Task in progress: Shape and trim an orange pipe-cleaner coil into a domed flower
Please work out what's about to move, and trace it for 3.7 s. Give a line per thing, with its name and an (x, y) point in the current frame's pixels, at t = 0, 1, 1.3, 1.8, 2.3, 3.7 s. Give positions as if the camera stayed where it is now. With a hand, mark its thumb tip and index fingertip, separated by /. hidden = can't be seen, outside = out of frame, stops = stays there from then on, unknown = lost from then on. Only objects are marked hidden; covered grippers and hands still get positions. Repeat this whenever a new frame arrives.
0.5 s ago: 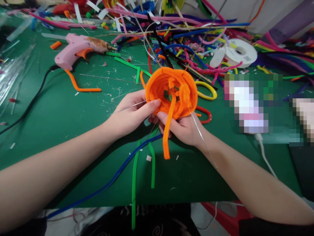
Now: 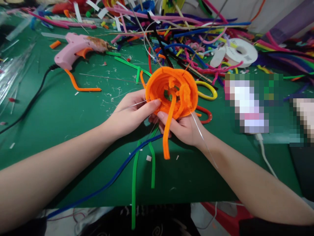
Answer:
orange pipe-cleaner coil with wire spokes: (172, 92) (175, 89) (172, 87) (171, 91) (168, 85) (166, 89)
left hand: (162, 100)/(158, 111) (165, 94)/(156, 111) (158, 95)/(154, 110) (161, 94)/(157, 109) (156, 88)/(155, 105) (155, 88)/(154, 105)
right hand: (154, 118)/(162, 129) (158, 107)/(162, 124) (159, 105)/(164, 122) (157, 108)/(162, 126) (165, 104)/(169, 120) (165, 104)/(168, 126)

